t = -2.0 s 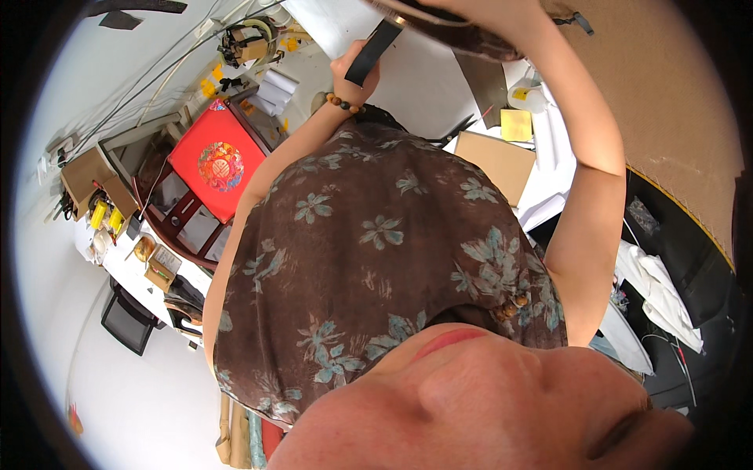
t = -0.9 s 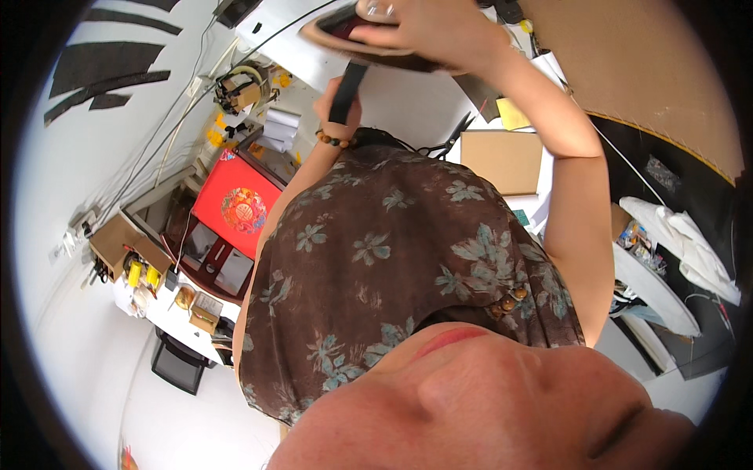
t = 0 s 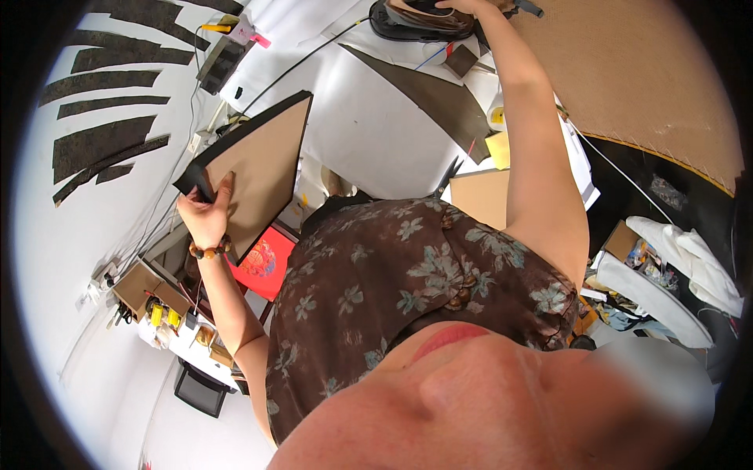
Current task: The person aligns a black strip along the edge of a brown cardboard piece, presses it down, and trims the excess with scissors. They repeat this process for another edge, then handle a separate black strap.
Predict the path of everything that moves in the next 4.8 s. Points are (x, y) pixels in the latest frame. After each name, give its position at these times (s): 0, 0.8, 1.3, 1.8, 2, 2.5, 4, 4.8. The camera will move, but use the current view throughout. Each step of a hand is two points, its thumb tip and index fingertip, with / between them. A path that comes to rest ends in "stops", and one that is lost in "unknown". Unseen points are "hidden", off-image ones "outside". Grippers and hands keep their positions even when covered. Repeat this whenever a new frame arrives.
black and bronze clothes iron: (421, 19) (399, 23) stops
brown cardboard panel with black edging: (256, 170) (284, 168) (322, 159) (321, 141) (327, 143) (370, 168) (332, 149) (322, 143)
large black scissors: (448, 177) (448, 177) (448, 177) (448, 177) (429, 204) (433, 226) (404, 220) (374, 251)
left hand: (229, 176)/(219, 185) (268, 147)/(264, 135) (332, 145)/(337, 128) (352, 153)/(370, 149) (359, 155)/(373, 151) (369, 173)/(396, 155) (382, 178)/(398, 181) (385, 180)/(399, 183)
right hand: (435, 2)/outside (335, 144)/(320, 79) (349, 150)/(385, 126) (394, 205)/(410, 205) (414, 206)/(426, 207) (370, 179)/(404, 179) (394, 223)/(398, 223) (353, 260)/(368, 257)

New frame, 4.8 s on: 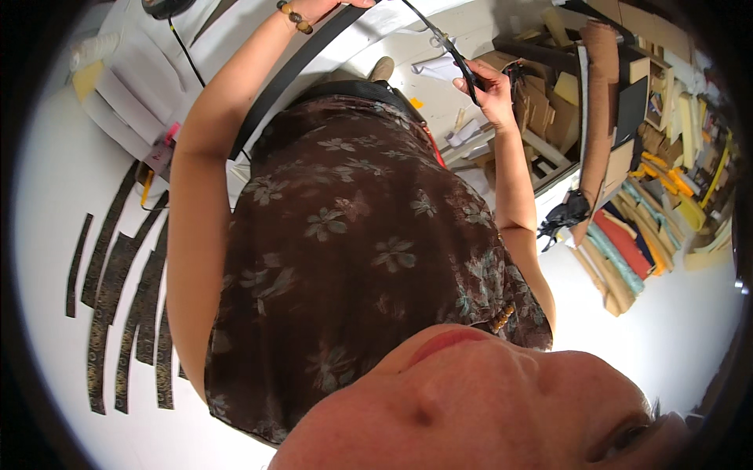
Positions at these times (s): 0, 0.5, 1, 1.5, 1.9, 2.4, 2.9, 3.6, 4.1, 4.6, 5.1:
brown cardboard panel with black edging: (292, 68) (288, 81) (283, 85) (282, 88) (282, 88) (282, 87) (302, 59) (308, 54) (304, 50) (310, 46) (262, 59)
large black scissors: (453, 53) (455, 43) (455, 42) (456, 41) (456, 40) (454, 41) (457, 34) (443, 35) outside stops
short black strip offcut: hidden hidden hidden hidden hidden hidden hidden hidden hidden outside (273, 178)
left hand: (366, 6)/outside (376, 1)/outside outside outside outside outside (371, 1)/outside outside outside outside (284, 168)/(280, 172)
right hand: (453, 83)/(457, 65) (461, 76)/(460, 61) (460, 74)/(459, 60) (460, 75)/(460, 62) (459, 76)/(460, 61) (456, 75)/(458, 62) (462, 71)/(456, 59) (458, 69)/(448, 59) (387, 6)/outside (360, 13)/outside (300, 11)/outside

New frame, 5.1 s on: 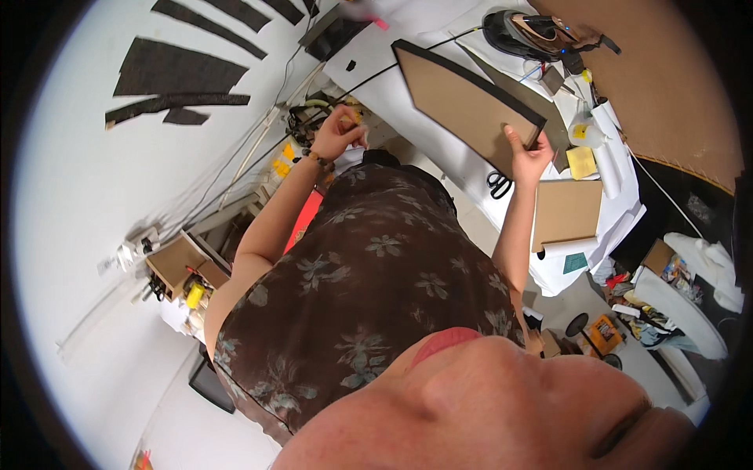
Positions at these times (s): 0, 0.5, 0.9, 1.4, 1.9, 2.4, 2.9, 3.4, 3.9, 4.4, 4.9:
brown cardboard panel with black edging: (468, 106) (497, 135) (486, 148) (491, 151) (490, 149) (488, 144) (501, 126) (513, 93) (428, 30) (410, 33) (415, 80)
short black strip offcut: (352, 119) (298, 164) hidden hidden hidden hidden hidden hidden hidden hidden hidden
left hand: (364, 128)/(357, 124) (304, 157)/(309, 163) (299, 151)/(294, 147) (288, 139)/(288, 142) (279, 136)/(277, 131) (335, 131)/(336, 126) (385, 78)/(374, 60) (462, 117)/(475, 97) (388, 60)/(393, 37) (380, 48)/(384, 34) (382, 89)/(388, 66)
right hand: (508, 131)/(519, 125) (537, 161)/(553, 155) (528, 177)/(546, 173) (531, 177)/(545, 180) (531, 179)/(548, 176) (523, 179)/(540, 178) (545, 195)/(557, 194) (548, 187)/(556, 178) (470, 163)/(485, 152) (423, 215)/(423, 214) (434, 204)/(434, 200)

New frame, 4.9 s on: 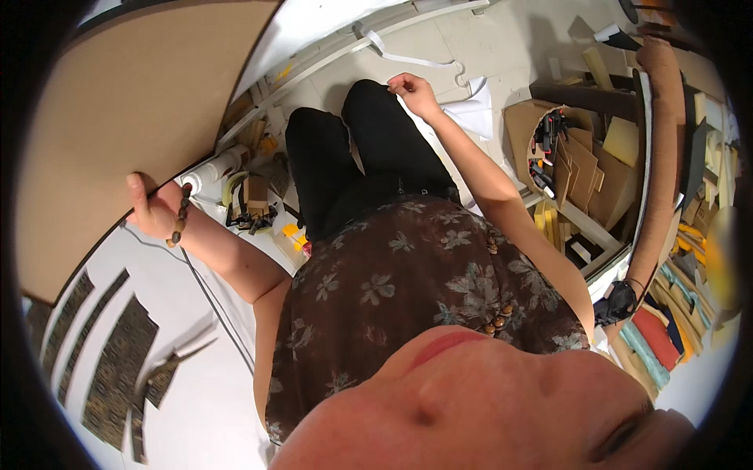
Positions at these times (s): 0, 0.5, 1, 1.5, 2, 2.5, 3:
brown cardboard panel with black edging: (129, 123) (135, 136) (178, 25) (122, 23) outside (116, 17) (113, 24)
left hand: (130, 177)/(110, 166) (156, 192)/(115, 186) (146, 65)/(100, 51) unknown
right hand: (394, 86)/(389, 85) (355, 39)/outside outside (168, 39)/outside outside unknown

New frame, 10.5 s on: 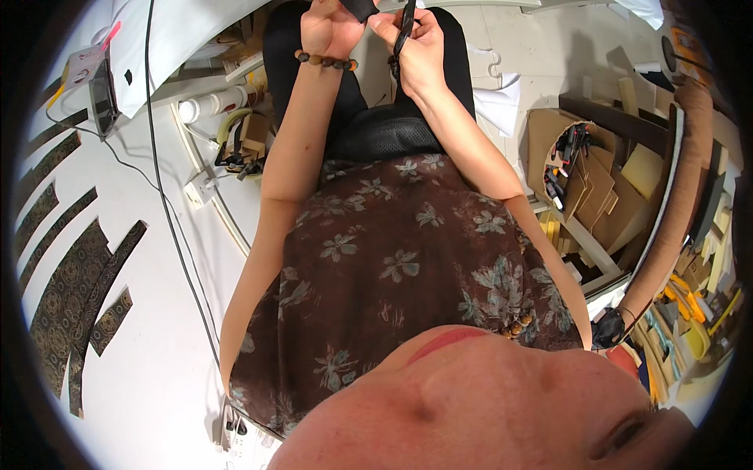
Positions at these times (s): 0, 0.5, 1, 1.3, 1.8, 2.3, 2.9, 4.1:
large black scissors: (405, 29) (402, 31) (465, 67) (455, 92) (449, 81) (451, 77) (455, 76) (457, 77)
right hand: (374, 24)/(400, 14) (374, 24)/(394, 15) (458, 90)/(455, 79) (466, 140)/(463, 118) (460, 131)/(455, 103) (461, 130)/(456, 104) (464, 128)/(461, 102) (464, 127)/(463, 100)

